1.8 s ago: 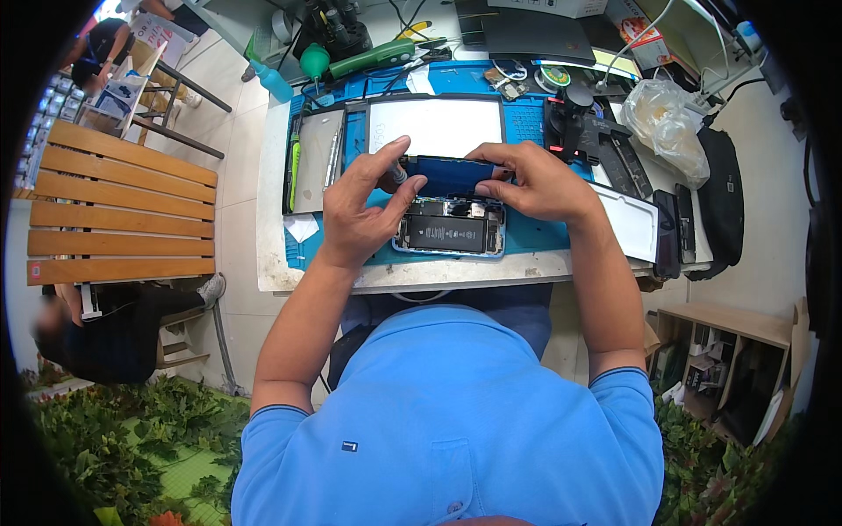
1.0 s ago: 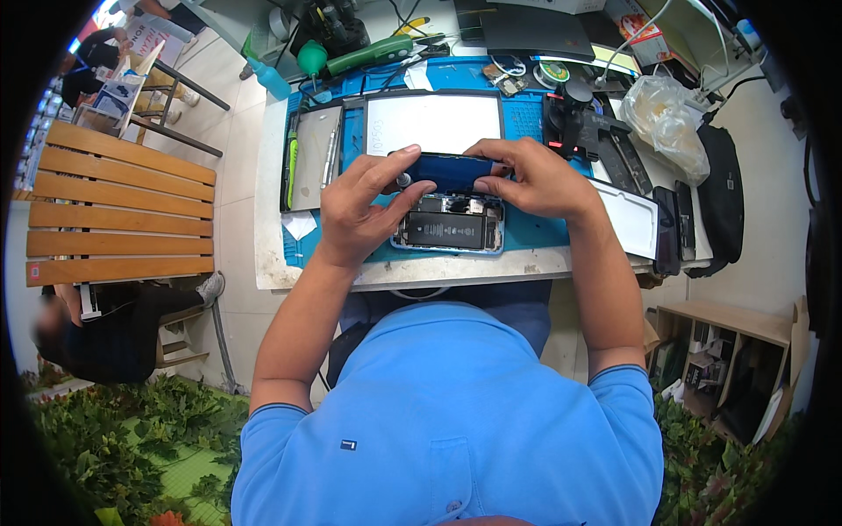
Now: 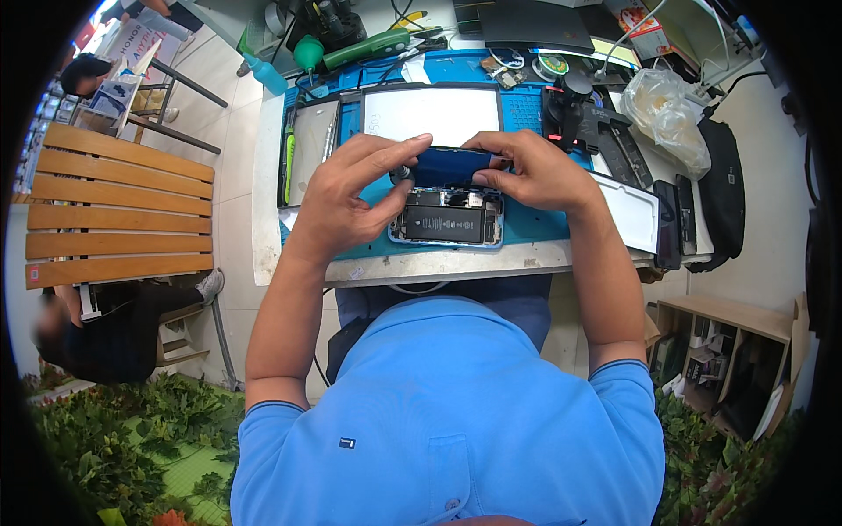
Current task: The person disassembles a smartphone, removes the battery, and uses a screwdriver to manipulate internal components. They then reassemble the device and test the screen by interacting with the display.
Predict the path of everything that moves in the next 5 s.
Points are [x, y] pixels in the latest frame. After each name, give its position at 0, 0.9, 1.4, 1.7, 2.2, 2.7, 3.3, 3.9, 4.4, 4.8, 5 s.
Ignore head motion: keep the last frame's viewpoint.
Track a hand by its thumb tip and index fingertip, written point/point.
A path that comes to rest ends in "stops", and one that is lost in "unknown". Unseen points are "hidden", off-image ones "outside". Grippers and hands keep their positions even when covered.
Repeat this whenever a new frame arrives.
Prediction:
opened smartphone with hinged screen: [446, 196] [445, 196] [445, 196] [445, 197] [445, 196] [444, 199] [444, 203] [444, 202] [441, 216] [440, 221] [446, 226]
gray precision screwdriver: [401, 172] [401, 170] [402, 174] [403, 173] [349, 185] [408, 242] [414, 249] [410, 253] [316, 236] [353, 242] [347, 247]
left hand: [416, 187]/[430, 137] [408, 185]/[421, 144] [406, 188]/[417, 148] [415, 192]/[420, 152] [367, 197]/[366, 131] [401, 251]/[402, 195] [406, 253]/[405, 206] [415, 252]/[412, 199] [352, 234]/[341, 202] [377, 245]/[373, 212] [372, 240]/[369, 213]
right hand: [476, 179]/[461, 155] [477, 180]/[462, 158] [478, 180]/[462, 158] [477, 180]/[461, 156] [476, 179]/[460, 153] [473, 184]/[456, 160] [478, 188]/[462, 163] [480, 189]/[463, 166] [492, 215]/[466, 198] [509, 233]/[480, 201] [514, 238]/[489, 200]

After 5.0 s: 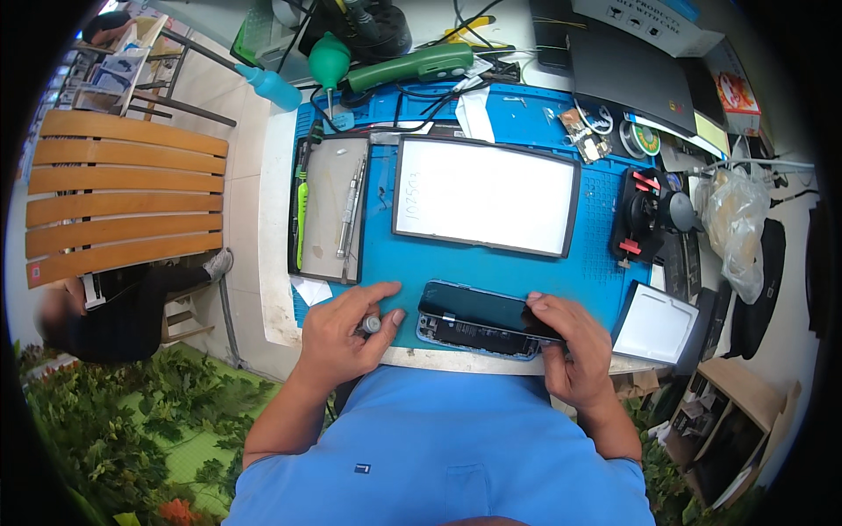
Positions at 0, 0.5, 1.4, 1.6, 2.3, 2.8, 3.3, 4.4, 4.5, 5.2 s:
opened smartphone with hinged screen: [482, 320] [483, 319] [497, 329] [493, 324] [488, 314] [489, 328] [498, 347] [565, 407] [565, 407] hidden
gray precision screwdriver: [368, 325] [368, 332] [352, 306] [357, 305] [364, 308] [285, 270] [329, 276] [512, 375] [550, 377] [686, 297]
left hand: [397, 315]/[396, 289] [379, 320]/[382, 309] [375, 296]/[373, 286] [381, 294]/[377, 283] [391, 301]/[386, 288] [326, 265]/[318, 239] [375, 269]/[379, 252] [548, 380]/[556, 355] [576, 386]/[585, 362] [708, 289]/[699, 261]
right hand: [548, 341]/[535, 309] [541, 338]/[533, 311] [544, 299]/[554, 271] [547, 294]/[559, 261] [554, 290]/[563, 256] [542, 300]/[543, 283] [534, 325]/[532, 320] [702, 306]/[711, 306] [702, 307]/[710, 307] [701, 311]/[704, 308]

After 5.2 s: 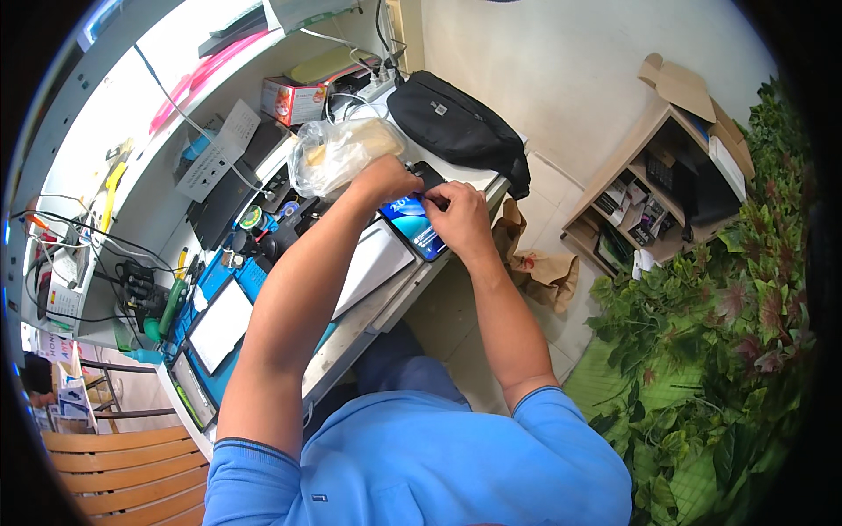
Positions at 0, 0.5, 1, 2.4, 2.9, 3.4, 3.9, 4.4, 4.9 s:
gray precision screwdriver: [352, 231] [411, 172] stops
right hand: [425, 203]/[427, 198] [427, 190]/[430, 186] [427, 186]/[427, 181] [428, 195]/[431, 192] [429, 193]/[431, 190] [442, 256]/[442, 220] [419, 288]/[424, 220] [413, 275]/[420, 208] [441, 188]/[441, 177]

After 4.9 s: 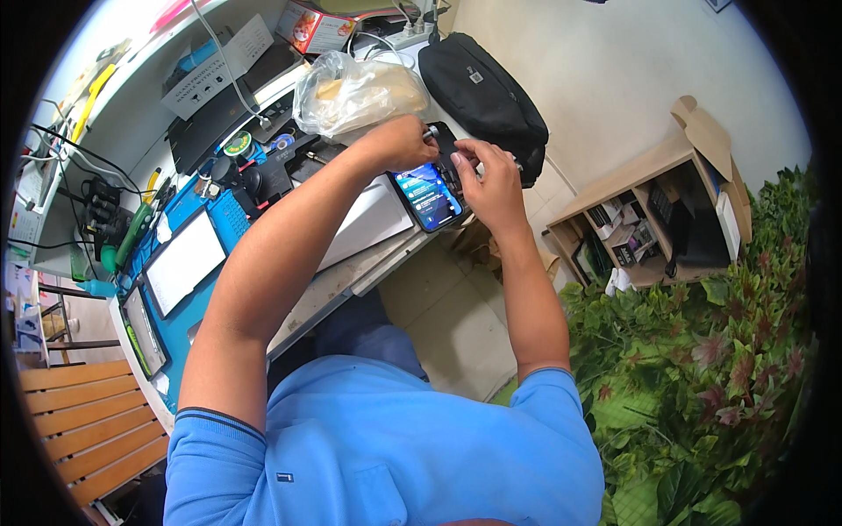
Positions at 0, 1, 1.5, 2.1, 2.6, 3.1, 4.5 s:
opened smartphone with hinged screen: [195, 333] [195, 333] [195, 333] [195, 333] [195, 333] [195, 333] [220, 330]
gray precision screwdriver: [429, 133] [430, 131] [425, 129] [427, 106] [347, 180] [209, 413] [182, 379]
tiny black phone part: hidden hidden hidden [458, 141] [385, 211] [223, 390] [198, 366]
left hand: [434, 157]/[422, 151] [439, 155]/[428, 152] [436, 152]/[421, 150] [452, 136]/[439, 141] [358, 229]/[344, 213] [218, 397]/[210, 389] [194, 370]/[190, 366]
right hand: [457, 159]/[459, 147] [449, 156]/[450, 150] [455, 153]/[456, 152] [463, 146]/[465, 140] [383, 228]/[384, 223] [228, 397]/[229, 383] [221, 310]/[227, 297]

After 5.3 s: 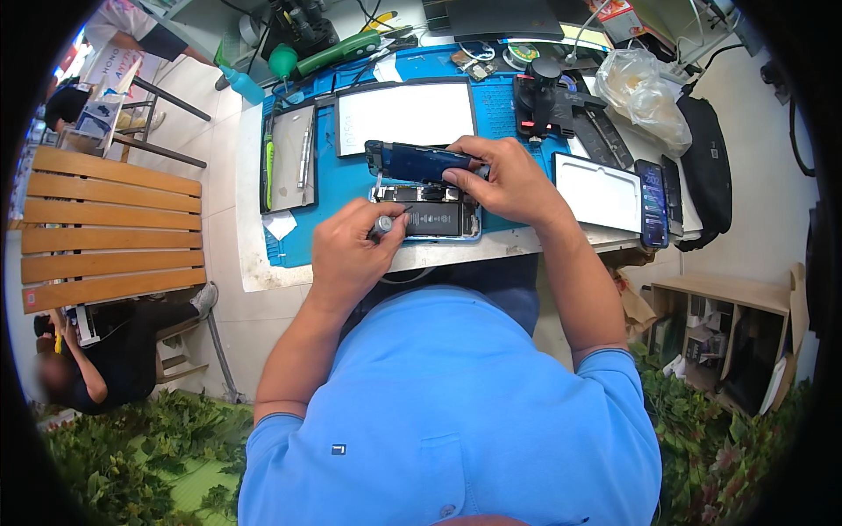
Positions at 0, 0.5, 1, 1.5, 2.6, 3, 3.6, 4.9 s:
gray precision screwdriver: [380, 227] [386, 206] [404, 197] [406, 206] [400, 214] [344, 225] [287, 238] [320, 221]
left hand: [404, 217]/[399, 209] [398, 204]/[397, 193] [409, 197]/[406, 188] [409, 201]/[406, 197] [402, 212]/[394, 212] [364, 216]/[363, 221] [315, 239]/[307, 243] [333, 242]/[327, 237]

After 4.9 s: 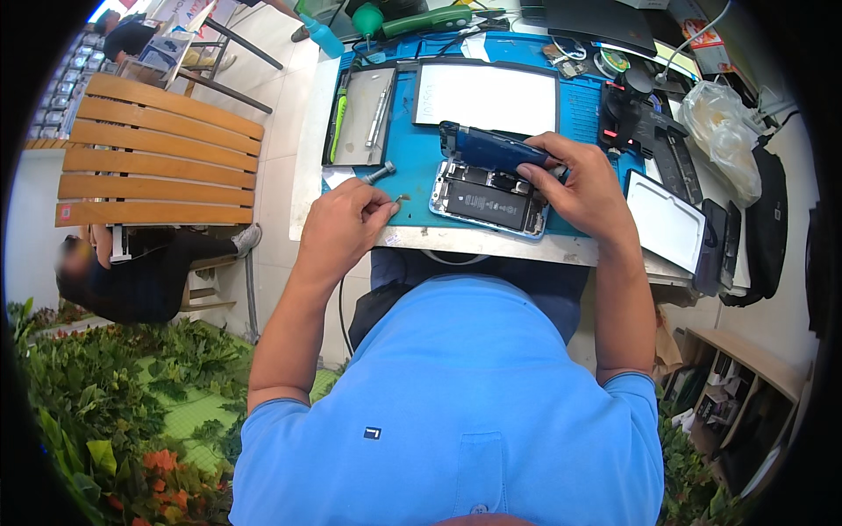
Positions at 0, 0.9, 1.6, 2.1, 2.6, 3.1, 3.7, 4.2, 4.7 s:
small metal bracket: [401, 199] [449, 219] [479, 188] hidden hidden hidden hidden hidden hidden
left hand: [392, 207]/[386, 202] [446, 223]/[449, 208] [477, 193]/[481, 186] [473, 186]/[478, 180] [471, 188]/[479, 180] [471, 187]/[480, 178] [471, 191]/[480, 185] [467, 191]/[477, 179] [474, 198]/[481, 183]

